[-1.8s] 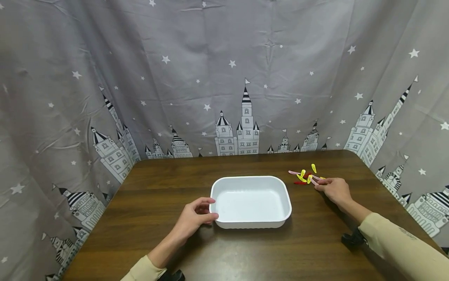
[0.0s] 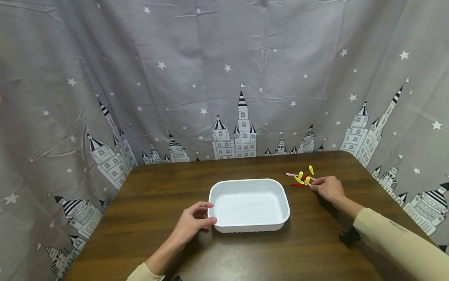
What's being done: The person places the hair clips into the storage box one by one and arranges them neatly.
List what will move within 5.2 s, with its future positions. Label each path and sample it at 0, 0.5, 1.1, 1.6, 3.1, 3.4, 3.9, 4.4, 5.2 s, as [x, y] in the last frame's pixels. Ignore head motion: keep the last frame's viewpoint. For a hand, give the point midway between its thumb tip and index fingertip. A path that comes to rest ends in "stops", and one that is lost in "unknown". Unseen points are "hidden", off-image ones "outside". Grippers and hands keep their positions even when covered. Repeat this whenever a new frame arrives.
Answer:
pink hair clip: [311, 184] [313, 187] [314, 187] [314, 188] [307, 180] [301, 176] [286, 172] [272, 173] [254, 175]
right hand: [302, 187] [307, 189] [309, 189] [309, 189] [301, 180] [295, 176] [281, 172] [267, 173] [250, 176]

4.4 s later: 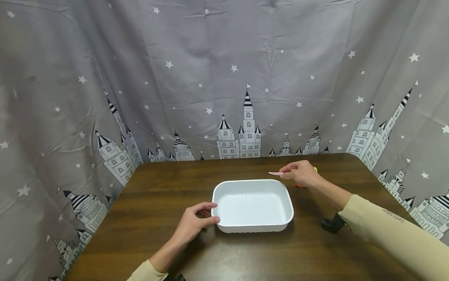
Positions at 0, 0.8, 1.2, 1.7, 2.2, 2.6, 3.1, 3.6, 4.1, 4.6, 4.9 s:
pink hair clip: [276, 173] [258, 175] [250, 181] [243, 186] [238, 192] [234, 197] [231, 200] stops
right hand: [271, 174] [254, 176] [246, 181] [238, 187] [232, 192] [230, 197] [226, 200] [226, 200] [226, 200] [228, 196] [234, 189]

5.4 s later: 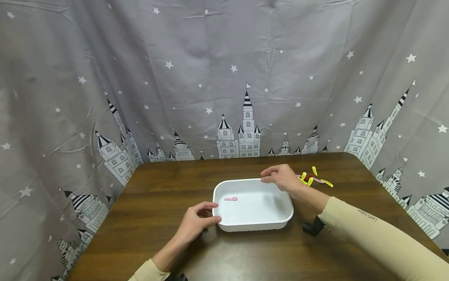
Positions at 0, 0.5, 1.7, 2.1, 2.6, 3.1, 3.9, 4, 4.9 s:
right hand: [253, 177] [275, 168] [309, 163] [316, 166] [317, 172] [320, 178] [319, 183] stops

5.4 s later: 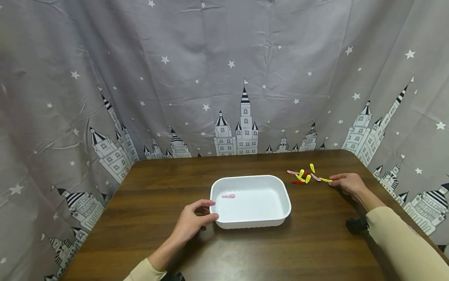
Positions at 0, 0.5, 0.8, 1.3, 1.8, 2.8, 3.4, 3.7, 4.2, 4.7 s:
yellow hair clip: [326, 180] [326, 180] [326, 181] [326, 178] [319, 174] [294, 167] [278, 167] [269, 170] [256, 175] [244, 182]
right hand: [320, 182] [320, 182] [321, 182] [321, 180] [313, 175] [289, 168] [274, 168] [265, 170] [253, 175] [241, 182]

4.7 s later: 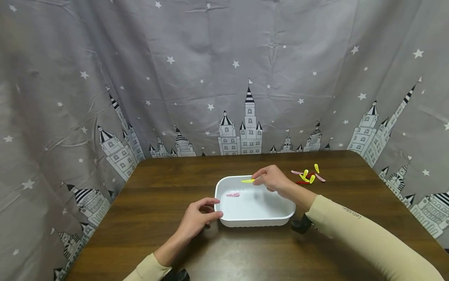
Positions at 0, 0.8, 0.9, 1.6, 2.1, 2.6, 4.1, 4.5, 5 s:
yellow hair clip: [248, 181] [235, 192] [234, 193] [233, 199] stops
right hand: [244, 181] [231, 193] [231, 194] [229, 199] [230, 200] [229, 199] [261, 169] [277, 164] [295, 162]

